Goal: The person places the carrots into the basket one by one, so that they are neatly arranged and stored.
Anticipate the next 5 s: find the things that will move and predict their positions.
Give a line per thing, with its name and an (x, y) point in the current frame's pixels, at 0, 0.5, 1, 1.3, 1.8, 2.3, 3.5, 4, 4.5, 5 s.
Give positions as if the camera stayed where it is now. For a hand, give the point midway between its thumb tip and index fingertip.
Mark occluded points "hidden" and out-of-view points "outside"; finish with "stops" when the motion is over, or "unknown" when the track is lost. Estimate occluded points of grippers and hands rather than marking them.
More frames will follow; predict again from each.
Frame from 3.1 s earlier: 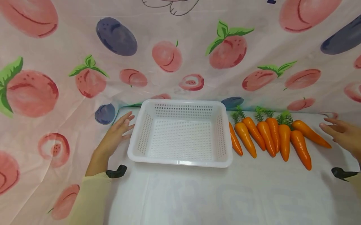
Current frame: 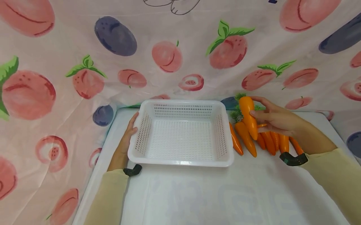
orange toy carrot: (249, 116) (229, 115) (209, 116) (199, 116) (181, 119) (168, 123) (157, 136) (155, 137) stops
right hand: (251, 104) (230, 104) (210, 105) (200, 106) (182, 109) (170, 113) (161, 127) (161, 130) (162, 129) (166, 124)

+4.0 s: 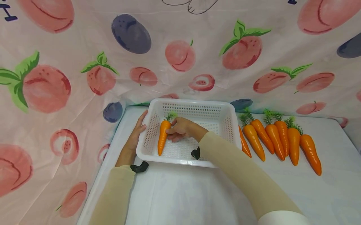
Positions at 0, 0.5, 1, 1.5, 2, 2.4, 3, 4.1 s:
right hand: (169, 129) (170, 128) (175, 123) (189, 114) (211, 105) (229, 101) (261, 98) (316, 117)

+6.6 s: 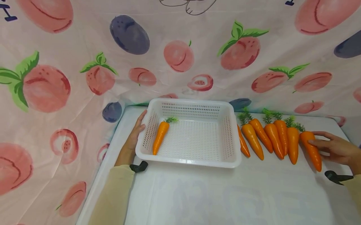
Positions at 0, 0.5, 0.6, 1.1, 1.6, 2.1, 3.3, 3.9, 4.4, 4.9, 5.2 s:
orange toy carrot: hidden hidden hidden (297, 130) (271, 123) (241, 120) (187, 122) (176, 128) (172, 134) (170, 136) (169, 137)

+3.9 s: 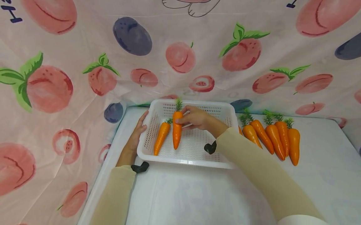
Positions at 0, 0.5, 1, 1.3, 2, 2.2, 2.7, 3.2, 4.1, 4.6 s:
orange toy carrot: (177, 129) (173, 135) (171, 137) stops
right hand: (178, 118) (174, 124) (174, 128) (174, 129) (176, 127) (178, 126) (182, 122) (199, 113) (249, 106) (277, 112)

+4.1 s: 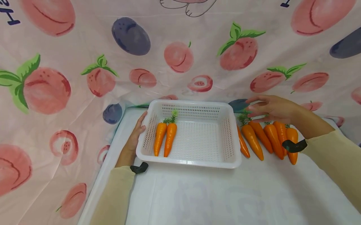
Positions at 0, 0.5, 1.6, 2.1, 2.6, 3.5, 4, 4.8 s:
orange toy carrot: (293, 144) (293, 144) (293, 144) (293, 144) (290, 143) (293, 141) (292, 135) (277, 130)
right hand: (247, 105) (275, 111) unknown

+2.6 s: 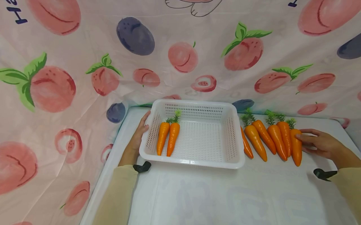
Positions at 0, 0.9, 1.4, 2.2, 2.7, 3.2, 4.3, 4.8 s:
orange toy carrot: (296, 146) (299, 144) (299, 139) (284, 133) (264, 127) (242, 121) (197, 123) (186, 126)
right hand: (297, 133) (302, 131) (299, 126) (283, 118) (263, 112) (243, 106) (198, 109) (187, 114)

